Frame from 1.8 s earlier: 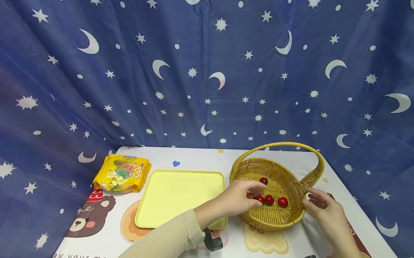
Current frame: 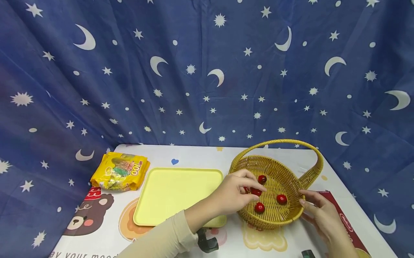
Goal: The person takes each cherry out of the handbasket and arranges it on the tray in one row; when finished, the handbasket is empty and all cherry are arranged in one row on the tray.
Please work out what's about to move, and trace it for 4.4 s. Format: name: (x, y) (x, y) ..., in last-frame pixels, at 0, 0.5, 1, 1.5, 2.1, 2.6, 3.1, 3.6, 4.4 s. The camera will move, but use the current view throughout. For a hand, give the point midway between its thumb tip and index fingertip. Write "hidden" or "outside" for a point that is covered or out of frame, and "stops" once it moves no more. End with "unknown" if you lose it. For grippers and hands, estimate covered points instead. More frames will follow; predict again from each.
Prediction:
red cherry: (256, 191) (219, 176) (215, 185) stops
red cherry: (259, 208) (259, 208) (259, 208) (259, 208) (259, 208) (261, 209) (264, 205) (261, 198) (188, 178)
left hand: (261, 193) (223, 178) (218, 187) (216, 175) (263, 203) (264, 210) (266, 209) (264, 203) (192, 181)

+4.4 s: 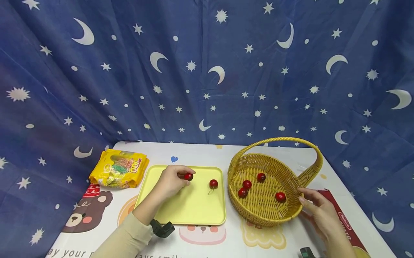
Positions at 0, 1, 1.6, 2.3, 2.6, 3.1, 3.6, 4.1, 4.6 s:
red cherry: (188, 176) (201, 184) stops
red cherry: (280, 197) (280, 197) (280, 197) (280, 197) (280, 197) (285, 196) (281, 204) (278, 201) (262, 197)
left hand: (192, 179) (203, 185) (228, 187) (278, 200) (282, 200) (284, 205) (283, 211) (281, 204) (267, 201)

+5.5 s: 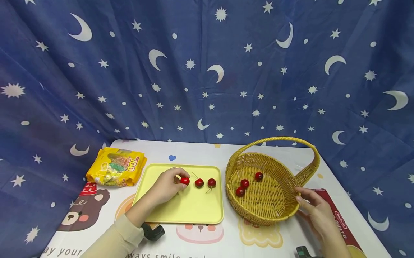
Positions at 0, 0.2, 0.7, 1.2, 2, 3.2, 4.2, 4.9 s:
red cherry: (245, 183) (245, 183) (245, 183) (245, 183) (245, 183) hidden (217, 170) (173, 179)
left hand: (187, 182) (189, 182) (189, 183) (188, 182) (247, 190) (255, 187) (220, 173) (176, 180)

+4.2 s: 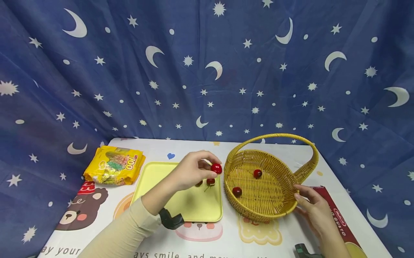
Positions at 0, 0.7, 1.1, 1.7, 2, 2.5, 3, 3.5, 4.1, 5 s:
red cherry: (216, 168) (172, 177) stops
red cherry: (237, 191) (237, 191) (237, 191) (237, 191) (237, 191) (244, 190) (251, 189) (257, 188) (228, 181) (161, 177)
left hand: (218, 171) (175, 178) (175, 181) (185, 172) (214, 183) (251, 191) (250, 198) (261, 190) (232, 183) (164, 178)

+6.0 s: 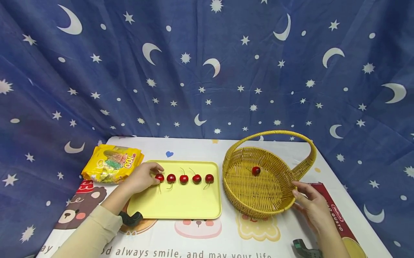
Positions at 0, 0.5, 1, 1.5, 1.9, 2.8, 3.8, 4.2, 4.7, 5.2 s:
red cherry: (256, 171) (256, 171) (256, 171) (256, 171) (256, 177) (254, 187) (152, 171) (147, 176) stops
left hand: (162, 177) (197, 176) (253, 179) (263, 170) (259, 182) (255, 189) (156, 172) (150, 176) stops

